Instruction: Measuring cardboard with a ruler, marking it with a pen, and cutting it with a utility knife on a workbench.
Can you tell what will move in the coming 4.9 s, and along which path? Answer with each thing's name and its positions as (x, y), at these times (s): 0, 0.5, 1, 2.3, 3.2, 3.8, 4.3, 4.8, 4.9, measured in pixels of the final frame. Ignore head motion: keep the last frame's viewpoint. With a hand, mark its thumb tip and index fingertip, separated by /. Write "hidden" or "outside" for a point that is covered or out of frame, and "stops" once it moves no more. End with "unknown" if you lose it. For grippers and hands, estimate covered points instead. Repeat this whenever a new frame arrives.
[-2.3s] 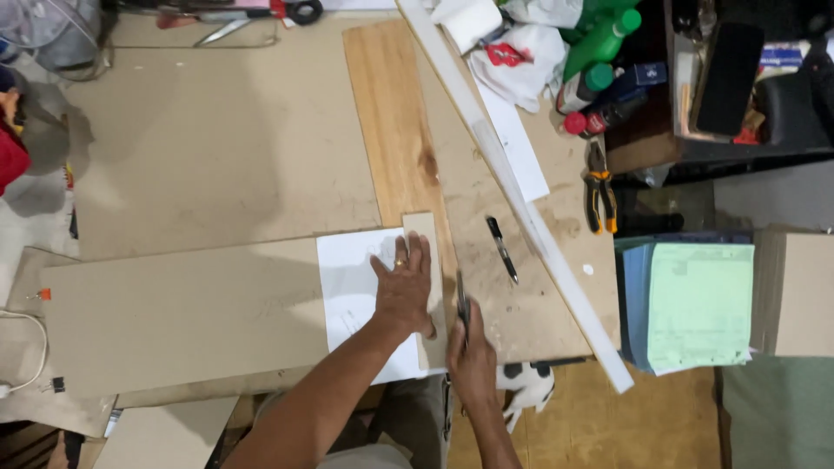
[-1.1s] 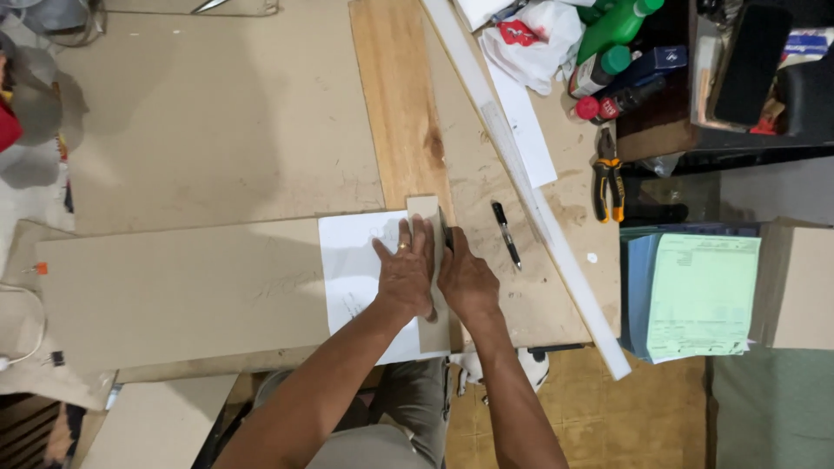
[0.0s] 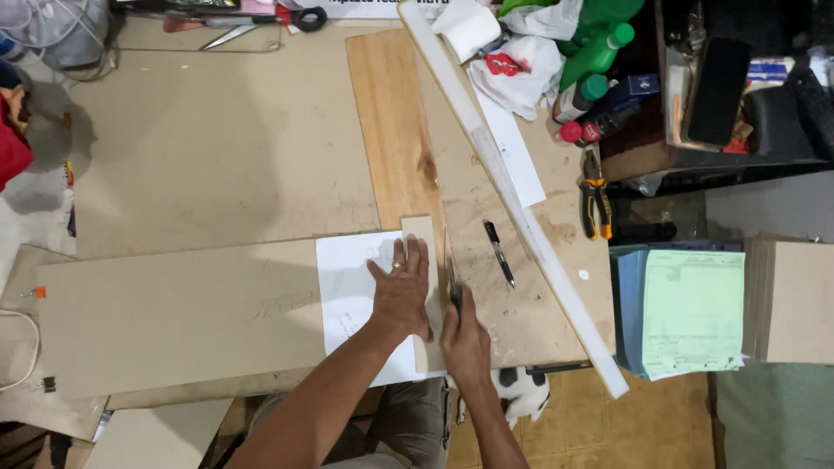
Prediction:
black utility knife: (455, 287) (441, 253) (442, 251) (457, 296) (441, 254) (452, 393) (457, 332) (446, 274) (443, 262)
thin cardboard sliver: hidden hidden hidden hidden hidden (446, 298) (446, 284) (474, 276) (474, 276)
right hand: (451, 310)/(460, 284) (439, 273)/(447, 250) (440, 264)/(449, 245) (454, 313)/(462, 289) (437, 268)/(448, 252) (449, 408)/(459, 382) (455, 354)/(463, 330) (443, 295)/(454, 269) (439, 283)/(449, 257)

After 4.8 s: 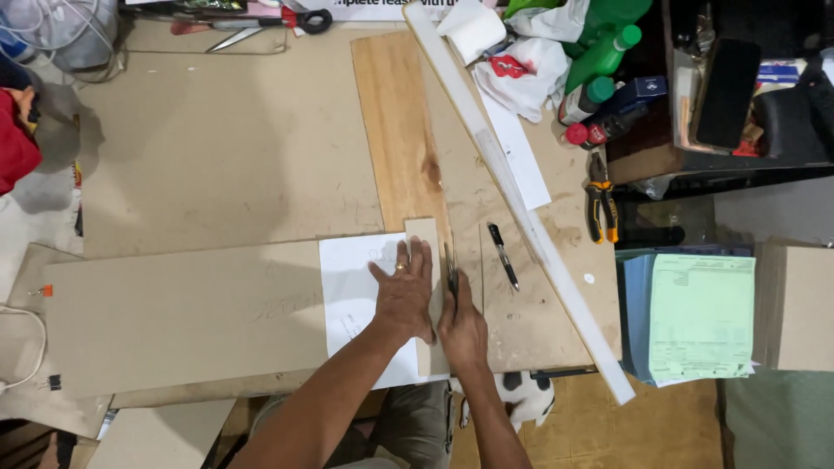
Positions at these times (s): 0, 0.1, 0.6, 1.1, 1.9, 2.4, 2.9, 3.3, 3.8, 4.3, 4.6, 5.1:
black utility knife: (451, 275) (448, 263) (444, 256) (449, 307) (467, 347) (444, 264) (443, 258) (453, 350) (462, 396) (445, 262) (442, 261) (448, 288)
right hand: (448, 296)/(459, 270) (443, 283)/(454, 258) (440, 274)/(449, 251) (446, 322)/(455, 302) (462, 361)/(469, 335) (442, 282)/(451, 258) (442, 271)/(450, 252) (448, 369)/(459, 341) (459, 412)/(473, 382) (441, 279)/(451, 255) (439, 278)/(447, 256) (442, 298)/(451, 283)

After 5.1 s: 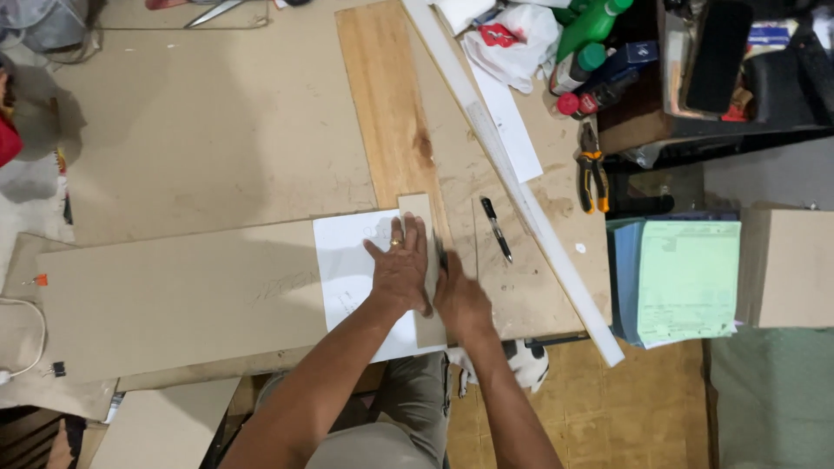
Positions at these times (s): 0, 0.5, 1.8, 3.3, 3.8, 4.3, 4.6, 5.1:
black utility knife: (443, 261) (453, 354) (452, 268) (452, 350) (468, 346) (440, 241) (435, 235) (440, 275)
right hand: (438, 271)/(445, 257) (449, 378)/(462, 350) (450, 287)/(458, 262) (446, 368)/(459, 341) (463, 363)/(473, 341) (438, 260)/(447, 239) (432, 248)/(441, 232) (438, 293)/(447, 273)

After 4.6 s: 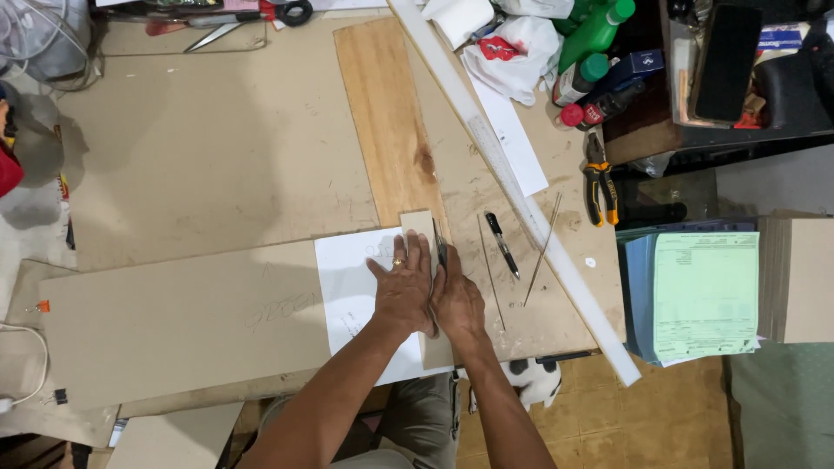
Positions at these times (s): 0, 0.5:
black utility knife: (442, 253) (448, 294)
right hand: (439, 267)/(447, 249) (446, 314)/(454, 291)

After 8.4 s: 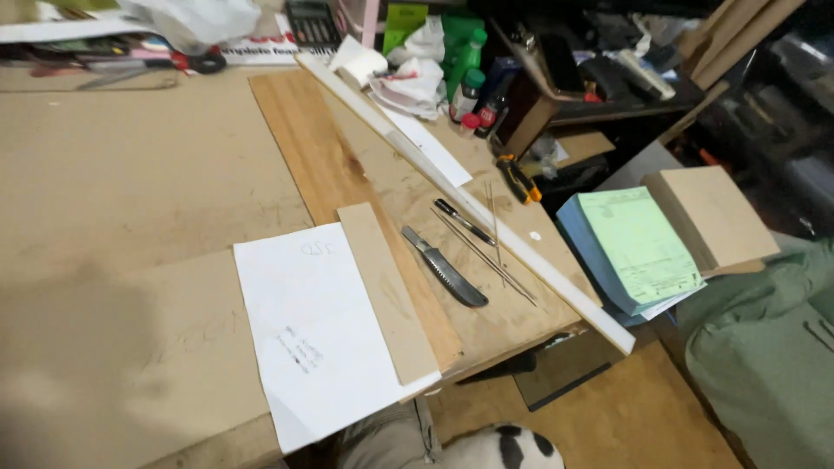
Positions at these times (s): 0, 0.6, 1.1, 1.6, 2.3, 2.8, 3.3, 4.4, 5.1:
short cardboard guide strip: (387, 292) (387, 292) (387, 292) (387, 292) (206, 324) (127, 349) stops
white paper with handwriting: (321, 330) (321, 314) (313, 317) (54, 397) outside stops
steel ruler: (424, 165) (424, 165) (425, 158) (441, 158) (348, 340) (361, 336) (372, 331) (353, 340) (365, 332)

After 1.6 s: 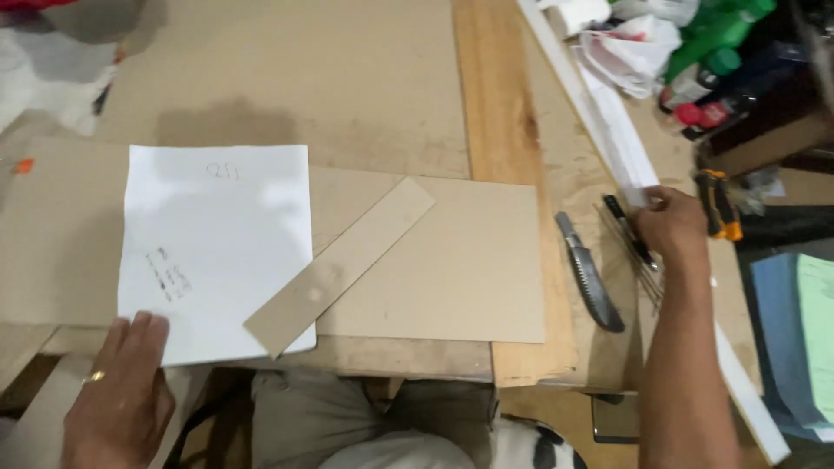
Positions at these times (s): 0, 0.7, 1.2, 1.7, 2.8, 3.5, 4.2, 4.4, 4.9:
short cardboard guide strip: (340, 267) (352, 246) (284, 244) stops
white paper with handwriting: (216, 250) (182, 250) stops
steel ruler: (628, 156) (468, 319) (494, 331) (502, 328) (480, 328) (491, 323) stops
left hand: (156, 380)/(160, 323) (316, 304)/(326, 267) (404, 363)/(412, 340) (403, 362)/(411, 335) (401, 368)/(403, 343) (392, 374)/(394, 347) (387, 369)/(392, 345) stops
right hand: (644, 214)/(644, 195) (542, 363)/(534, 325) (603, 365)/(604, 351) (598, 301)/(607, 282) (584, 321)/(591, 309) (575, 333)/(583, 316) stops

